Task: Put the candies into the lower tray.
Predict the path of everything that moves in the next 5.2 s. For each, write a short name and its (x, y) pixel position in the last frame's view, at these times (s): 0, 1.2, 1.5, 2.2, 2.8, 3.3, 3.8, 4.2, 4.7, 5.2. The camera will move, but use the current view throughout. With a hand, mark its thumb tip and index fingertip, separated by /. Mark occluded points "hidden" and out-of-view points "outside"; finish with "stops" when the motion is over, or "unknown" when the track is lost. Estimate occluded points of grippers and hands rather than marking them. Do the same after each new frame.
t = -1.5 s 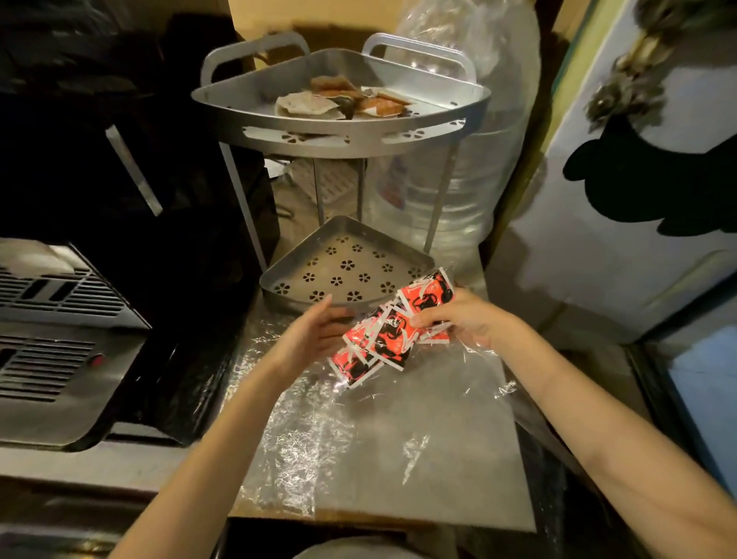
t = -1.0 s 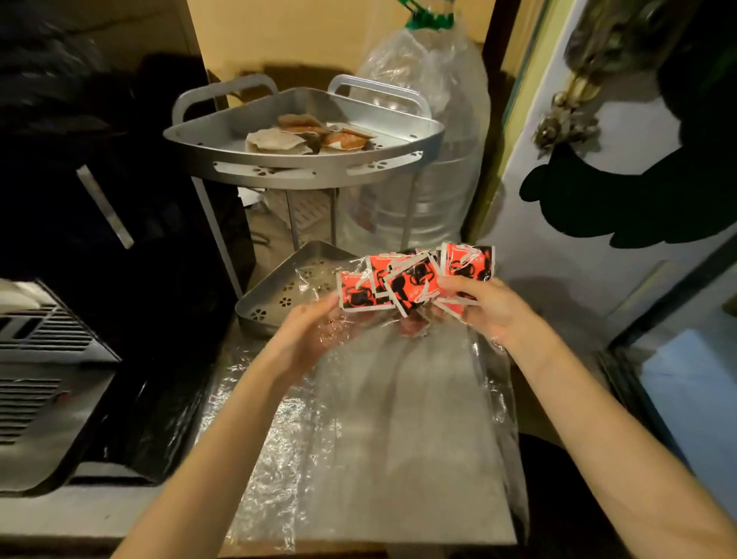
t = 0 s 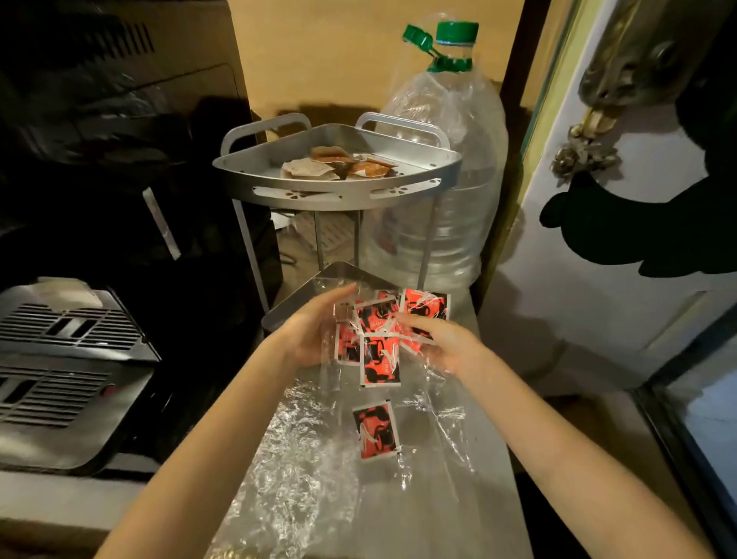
clear plastic bag: (397, 386) (399, 412) (400, 410) (401, 312) (382, 277) (373, 245) (356, 264) (350, 267) (344, 257) (351, 263)
bunch of red and black candy packets: (386, 334) (399, 350) (400, 338) (401, 255) (381, 250) (379, 239) (372, 273) (356, 264) (347, 267) (356, 289)
left hand: (365, 292)/(374, 315) (375, 443)/(377, 405) (373, 429)/(376, 402) (362, 350)/(364, 327) (358, 311)/(358, 302) (320, 259)/(332, 265) (313, 264)/(313, 241) (327, 293)/(328, 278) (309, 232)/(309, 231) (327, 268)/(322, 250)
right hand: (392, 320)/(393, 319) (405, 334)/(406, 332) (408, 321)/(409, 321) (420, 243)/(414, 234) (414, 246)/(392, 219) (387, 250)/(373, 215) (373, 281)/(372, 260) (372, 260)/(380, 241) (370, 245)/(370, 232) (385, 252)/(383, 251)

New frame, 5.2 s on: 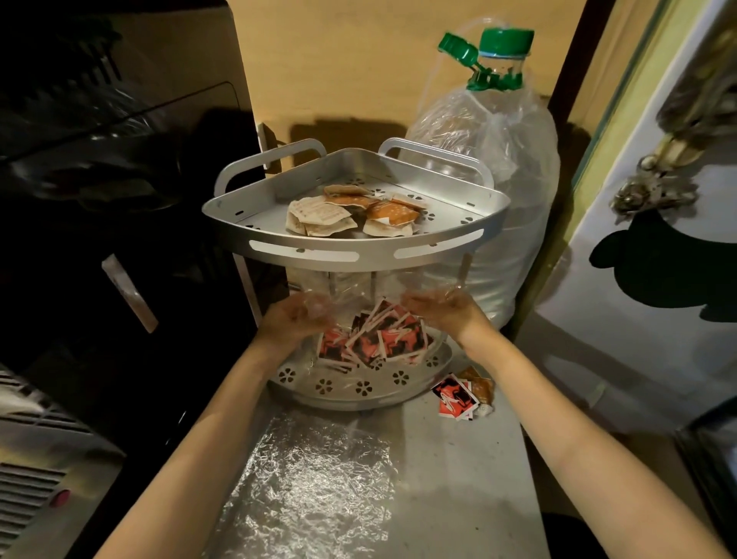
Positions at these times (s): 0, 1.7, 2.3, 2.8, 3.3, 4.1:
clear plastic bag: (366, 313) (357, 320) (368, 315) (372, 306) (376, 382) (347, 523)
bunch of red and black candy packets: (371, 338) (348, 357) stops
left hand: (339, 320)/(334, 298) (307, 308)/(309, 304) (317, 345)/(319, 336) (321, 341)/(322, 336) (299, 332)/(297, 332) (255, 476)/(284, 504)
right hand: (408, 302)/(404, 297) (427, 317)/(422, 301) (416, 335)/(421, 324) (419, 334)/(413, 324) (473, 325)/(465, 311) (466, 461)/(468, 456)

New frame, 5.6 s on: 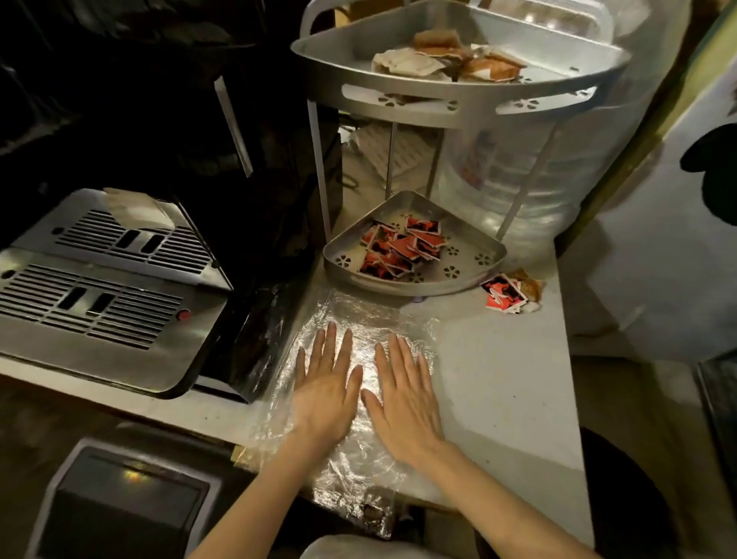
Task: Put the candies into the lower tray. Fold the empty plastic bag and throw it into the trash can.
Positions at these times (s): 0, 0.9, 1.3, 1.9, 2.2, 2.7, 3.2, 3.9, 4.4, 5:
clear plastic bag: (357, 398) (384, 316) stops
red and black candy packet: (503, 292) (503, 292) (503, 292) (496, 293) (496, 303) (484, 281) (430, 255) (428, 265) stops
plain red candy packet: (500, 303) (500, 303) (504, 299) (509, 293) (512, 293) (512, 275) (458, 260) stops
orange-brown snack packets: (526, 286) (526, 286) (526, 286) (526, 286) (526, 286) (526, 286) (526, 286) (518, 286) (520, 301) (538, 269)
left hand: (358, 364)/(346, 326) (409, 337)/(389, 322) (523, 328)/(528, 284) (501, 315)/(502, 298) (497, 315)/(496, 299) (484, 275)/(481, 267) (431, 249)/(435, 236) (519, 274)/(528, 255) (518, 300)/(522, 276) (544, 268)/(548, 253)
right hand: (370, 380)/(385, 349) (472, 330)/(459, 320) (531, 303)/(535, 275) (512, 302)/(515, 275) (513, 305)/(519, 275) (507, 269)/(499, 267) (459, 245)/(458, 240) (528, 270)/(527, 253) (528, 302)/(536, 286) (542, 275)/(550, 248)

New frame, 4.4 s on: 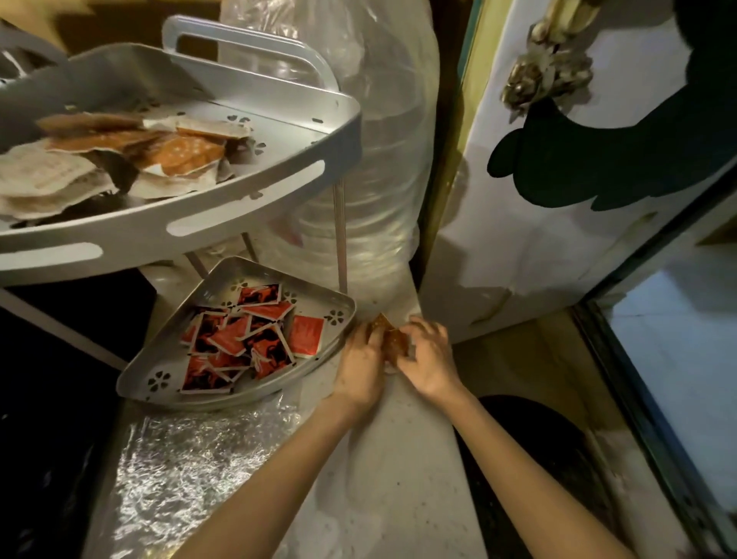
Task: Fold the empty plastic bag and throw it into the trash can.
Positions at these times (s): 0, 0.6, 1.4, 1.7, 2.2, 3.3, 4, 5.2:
clear plastic bag: (201, 478) (201, 478) (201, 478) (201, 478) (201, 478) (216, 558) outside outside
crinkled clear plastic bag: (193, 484) (193, 484) (193, 484) (193, 484) (193, 484) outside outside outside
orange-brown snack packets: (393, 341) (389, 321) (165, 32) (225, 128) (190, 130) (255, 134) stops
left hand: (383, 353)/(381, 323) (381, 336)/(380, 317) outside (158, 83)/(177, 74) outside/(39, 41) outside/(136, 527) outside/(169, 511) outside
right hand: (394, 351)/(400, 326) (384, 340)/(385, 305) (141, 22)/outside (224, 110)/(240, 94) (125, 132)/(91, 39) outside/(282, 479) (297, 518)/(298, 515) (356, 429)/(341, 471)

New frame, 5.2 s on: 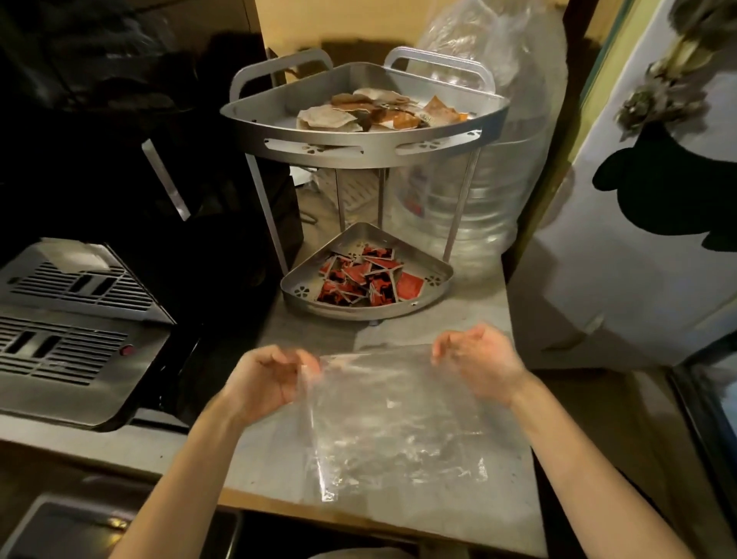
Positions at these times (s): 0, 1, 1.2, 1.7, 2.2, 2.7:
clear plastic bag: (391, 415) outside outside outside outside outside
crinkled clear plastic bag: (391, 423) outside outside outside outside outside
left hand: (304, 362)/(316, 378) outside outside outside outside outside
right hand: (451, 335)/(438, 354) outside outside outside outside outside

